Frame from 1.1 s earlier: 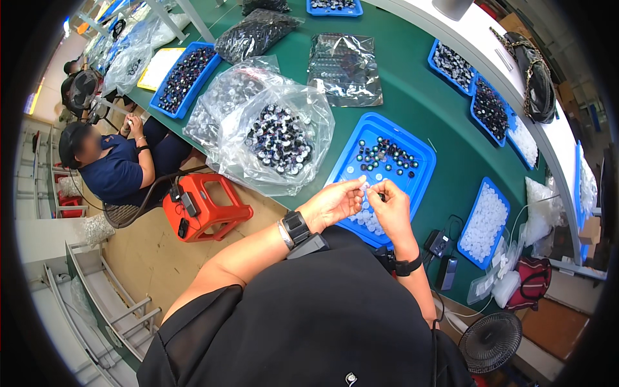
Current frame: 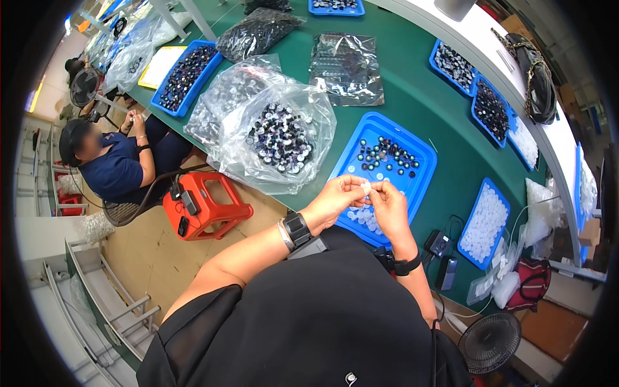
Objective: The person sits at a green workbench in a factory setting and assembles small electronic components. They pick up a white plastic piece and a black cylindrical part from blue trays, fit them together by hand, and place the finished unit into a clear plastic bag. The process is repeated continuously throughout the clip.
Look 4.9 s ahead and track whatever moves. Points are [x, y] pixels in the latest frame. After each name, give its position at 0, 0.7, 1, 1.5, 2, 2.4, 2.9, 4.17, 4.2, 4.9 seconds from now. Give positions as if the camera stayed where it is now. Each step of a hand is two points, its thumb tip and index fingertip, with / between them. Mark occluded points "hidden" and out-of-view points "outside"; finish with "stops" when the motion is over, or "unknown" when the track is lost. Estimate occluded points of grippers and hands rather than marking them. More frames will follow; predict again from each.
black cylindrical part: hidden hidden [373, 195] [370, 187] [373, 185] [371, 184] [371, 184] [368, 180] [368, 180] [363, 187]
right hand: [371, 191]/[369, 190] [371, 183]/[372, 184] [379, 181]/[378, 185] [379, 179]/[379, 180] [381, 180]/[383, 181] [379, 180]/[380, 182] [382, 178]/[380, 184] [381, 178]/[378, 183] [381, 178]/[377, 181] [371, 186]/[369, 188]

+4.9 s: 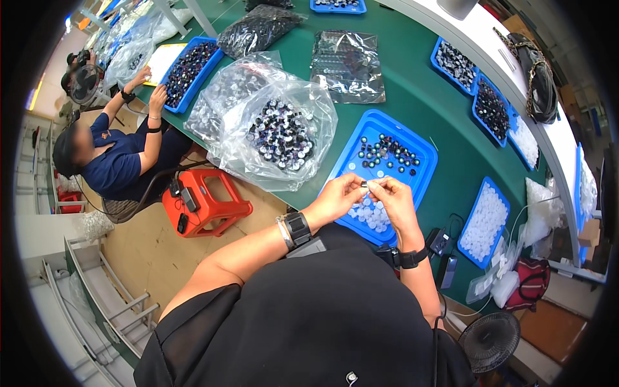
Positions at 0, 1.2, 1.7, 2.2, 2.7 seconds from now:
left hand: [365, 191]/[364, 188] [355, 182]/[361, 190] [300, 155]/[311, 162] [308, 162]/[314, 165] [353, 176]/[355, 171]
right hand: [372, 184]/[369, 185] [352, 196]/[360, 193] [354, 190]/[359, 182] [367, 174]/[367, 166] [390, 183]/[385, 189]

